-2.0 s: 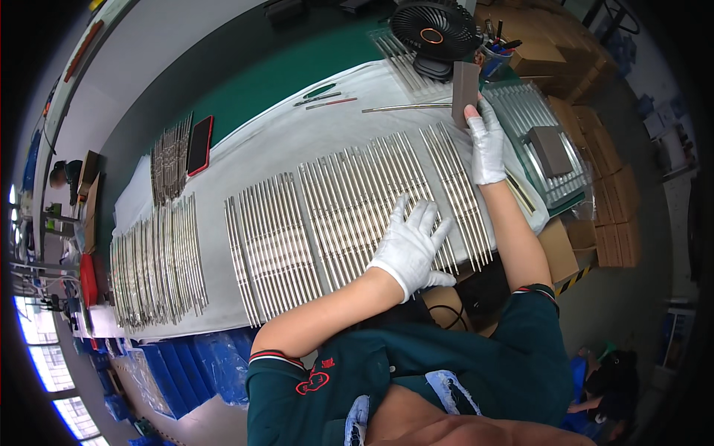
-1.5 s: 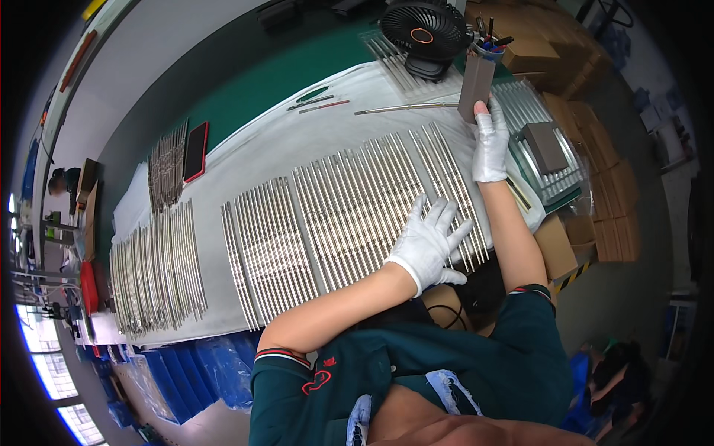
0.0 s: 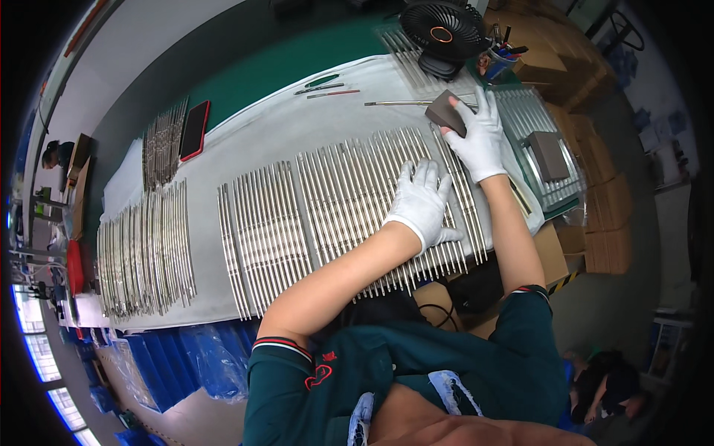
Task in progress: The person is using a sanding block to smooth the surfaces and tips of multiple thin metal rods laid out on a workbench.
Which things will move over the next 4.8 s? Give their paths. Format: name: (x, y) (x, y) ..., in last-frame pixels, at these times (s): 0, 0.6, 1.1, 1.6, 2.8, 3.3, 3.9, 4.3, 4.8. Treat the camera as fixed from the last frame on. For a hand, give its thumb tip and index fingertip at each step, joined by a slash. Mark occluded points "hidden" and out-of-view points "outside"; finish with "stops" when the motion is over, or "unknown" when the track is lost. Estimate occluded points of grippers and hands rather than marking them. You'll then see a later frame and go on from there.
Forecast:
gray sanding block: (446, 113) hidden hidden hidden (455, 117) (455, 117) (454, 115) (449, 100) (393, 192)
thin metal rod: hidden hidden hidden hidden (452, 217) (457, 213) (415, 252) (413, 254) (423, 262)
left hand: (458, 234)/(442, 172) (466, 235)/(449, 173) (466, 234)/(449, 174) (467, 235)/(449, 173) (457, 232)/(452, 196) (446, 174)/(429, 178) (429, 202)/(437, 219) (425, 203)/(434, 220) (436, 212)/(440, 225)
right hand: (445, 127)/(452, 104) (422, 132)/(418, 122) (422, 130)/(421, 121) (425, 127)/(421, 122) (478, 263)/(487, 267) (461, 289)/(457, 299) (461, 133)/(471, 95) (462, 137)/(456, 97) (437, 190)/(399, 186)

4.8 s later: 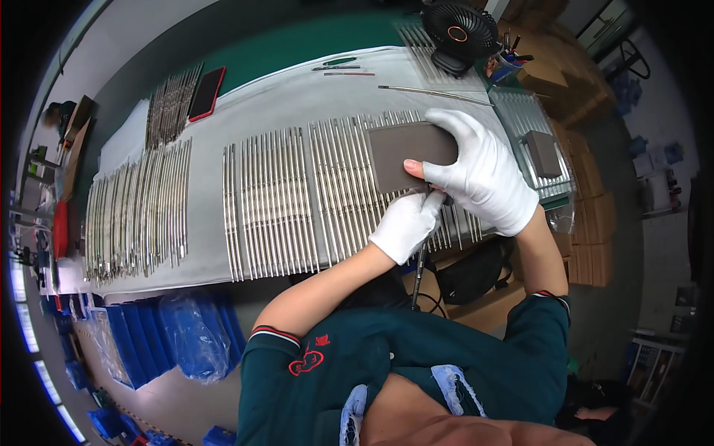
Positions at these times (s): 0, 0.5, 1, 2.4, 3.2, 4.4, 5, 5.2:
gray sanding block: (411, 154) (418, 152) (483, 131) stops
thin metal rod: (424, 236) (421, 235) (415, 222) (446, 184) hidden hidden hidden hidden
left hand: (441, 189)/(442, 203) (435, 182)/(439, 201) (424, 169)/(433, 191) (433, 197)/(434, 175) (395, 313)/(408, 274) (428, 260)/(430, 211) stops
right hand: (445, 165)/(415, 152) (455, 172)/(422, 156) (482, 156)/(480, 128) (455, 196)/(459, 164) (431, 269)/(421, 200) (573, 380)/(510, 414) (579, 378)/(510, 410) (567, 386)/(499, 408)

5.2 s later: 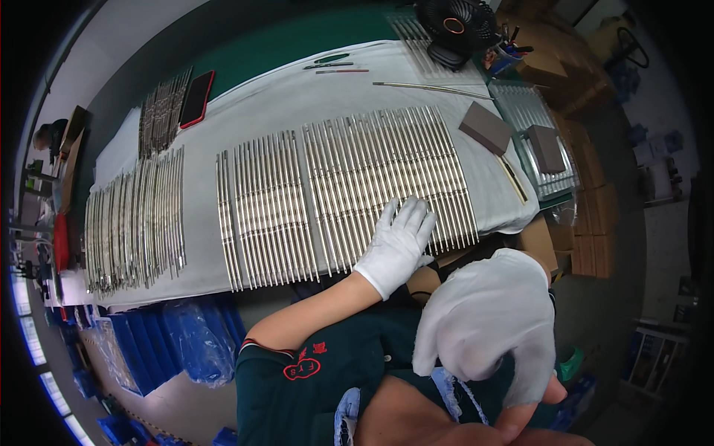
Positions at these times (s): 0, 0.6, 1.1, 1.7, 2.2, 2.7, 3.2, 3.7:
row of thin metal rods: (379, 185) (381, 183) (376, 188) (361, 191) (353, 194) (353, 194) (366, 191) (370, 189)
left hand: (428, 258)/(430, 212) (423, 259)/(407, 197) (377, 236)/(343, 180) (373, 238)/(340, 184) (335, 235)/(296, 186) (370, 242)/(336, 185) (405, 240)/(388, 180) (431, 234)/(418, 173)
right hand: (565, 406)/(495, 428) (425, 196)/(418, 161) (396, 221)/(379, 177) (401, 219)/(385, 173) (347, 237)/(322, 202) (362, 229)/(339, 187) (409, 138)/(403, 123) (396, 114)/(396, 107)

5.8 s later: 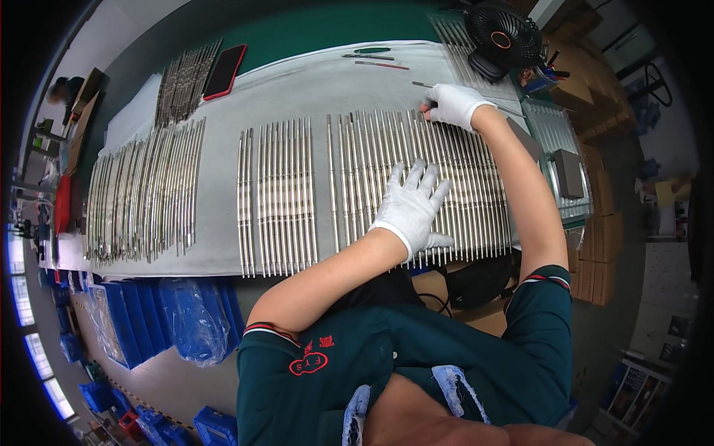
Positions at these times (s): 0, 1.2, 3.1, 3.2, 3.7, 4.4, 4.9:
gray sanding block: (527, 139) (510, 137) (520, 147) (520, 147) (508, 119) (450, 136) (482, 135)
thin metal rod: hidden hidden (427, 219) (423, 223) (415, 224) (421, 232) (420, 229)
row of thin metal rods: (393, 187) (394, 188) (368, 195) stops
left hand: (448, 239)/(443, 178) (444, 238)/(437, 177) (441, 156)/(446, 167) (436, 172)/(441, 179) (424, 181)/(432, 182) (432, 196)/(439, 193) (431, 189)/(439, 189)
right hand: (430, 117)/(428, 109) (512, 155)/(514, 111) (442, 292)/(440, 287) (483, 211)/(482, 194) (505, 140)/(510, 100) (456, 174)/(437, 143) (480, 171)/(470, 131)

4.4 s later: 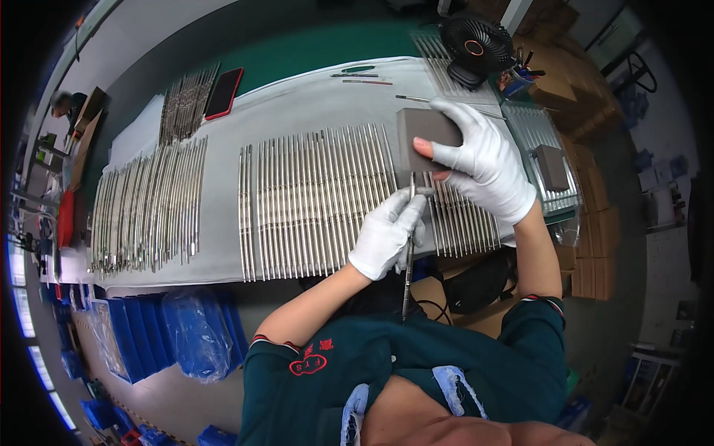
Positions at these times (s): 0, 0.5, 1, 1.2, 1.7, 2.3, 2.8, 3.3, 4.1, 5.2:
gray sanding block: (427, 137) (457, 135) (485, 130) (490, 136) (494, 146) stops
thin metal rod: (411, 232) (410, 228) (405, 227) (404, 225) (411, 197) (420, 189) (416, 189) hidden hidden hidden
left hand: (418, 196)/(425, 195) (417, 190)/(425, 191) (406, 188)/(421, 192) (407, 186)/(419, 188) (402, 145)/(410, 145) (416, 210)/(418, 183) (404, 223)/(400, 183) (343, 245)/(333, 204) outside (303, 244)/(276, 205)
right hand: (439, 174)/(416, 145) (461, 169)/(446, 132) (484, 152)/(478, 122) (488, 155)/(490, 123) (415, 249)/(436, 251) (427, 207)/(442, 211) (439, 224)/(426, 181) (421, 234)/(404, 190) (427, 229)/(408, 190) (389, 243)/(361, 201)

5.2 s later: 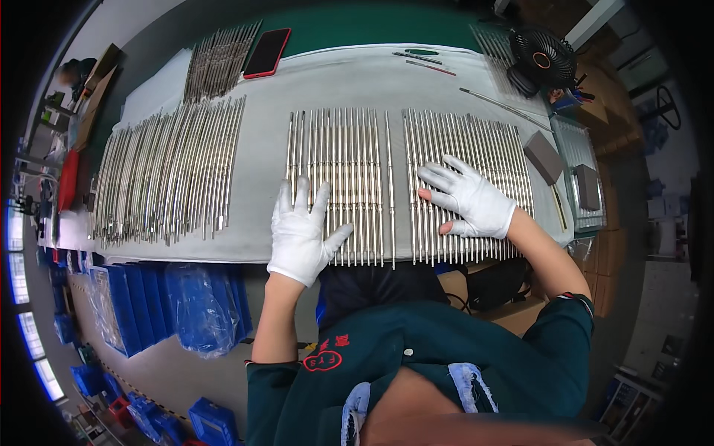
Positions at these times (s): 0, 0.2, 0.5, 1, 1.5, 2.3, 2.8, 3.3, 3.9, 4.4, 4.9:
gray sanding block: (543, 157) (543, 157) (543, 157) (543, 157) (543, 157) (543, 157) (544, 157) (557, 145) (461, 163) stops
left hand: (345, 227)/(321, 182) (348, 224)/(321, 180) (320, 229)/(275, 189) (365, 247)/(333, 188) (383, 267)/(367, 204) (359, 228)/(329, 169) (381, 210)/(359, 150) (356, 208)/(334, 155) (358, 208)/(337, 152) (346, 212)/(317, 156) (327, 208)/(291, 158)
right hand: (439, 237)/(416, 190) (393, 238)/(368, 191) (322, 217)/(299, 180) (377, 241)/(358, 194) (389, 278)/(386, 213) (430, 257)/(427, 190) (542, 174)/(555, 143) (560, 160)/(569, 133) (469, 188)/(471, 143) (458, 187)/(466, 143) (459, 185)/(466, 143)

